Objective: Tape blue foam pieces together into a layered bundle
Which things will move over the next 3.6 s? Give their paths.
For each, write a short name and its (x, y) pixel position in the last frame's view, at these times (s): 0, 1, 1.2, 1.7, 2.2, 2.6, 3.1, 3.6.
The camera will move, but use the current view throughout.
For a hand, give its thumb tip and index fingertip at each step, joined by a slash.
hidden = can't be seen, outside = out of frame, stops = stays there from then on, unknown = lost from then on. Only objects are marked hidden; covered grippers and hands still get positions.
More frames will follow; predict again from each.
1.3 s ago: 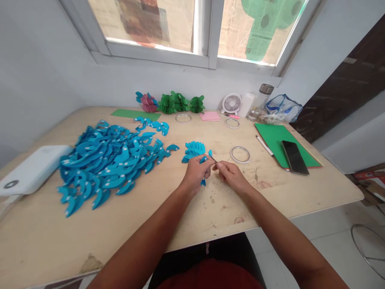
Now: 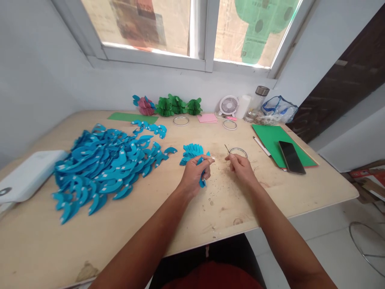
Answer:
small dark thread snips: (230, 155) (222, 165) (222, 165) (221, 166) (221, 165) (223, 159) (240, 155) (235, 154)
blue crescent foam bundle: (202, 173) (205, 168) (208, 167) (208, 168) (203, 170) (204, 177) stops
left hand: (215, 161)/(211, 163) (219, 161)/(217, 159) (220, 164)/(220, 160) (219, 165)/(220, 163) (216, 160)/(215, 164) (213, 158)/(213, 162) (212, 158)/(214, 163) (213, 158)/(216, 163)
right hand: (230, 155)/(227, 164) (223, 160)/(221, 174) (222, 160)/(222, 176) (222, 161)/(222, 177) (222, 160)/(217, 172) (224, 159)/(219, 167) (238, 156)/(240, 154) (223, 163)/(221, 163)

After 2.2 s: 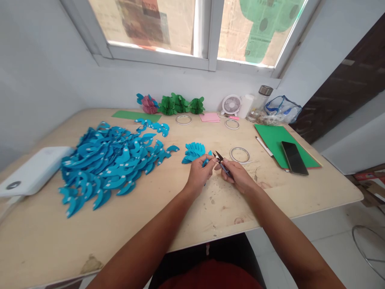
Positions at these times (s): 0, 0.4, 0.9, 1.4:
small dark thread snips: (223, 164) (224, 158) (242, 155) (237, 153)
blue crescent foam bundle: (205, 169) (205, 176) stops
right hand: (224, 159)/(218, 171) (226, 158)/(220, 166) (239, 156)/(242, 154) (225, 162)/(222, 162)

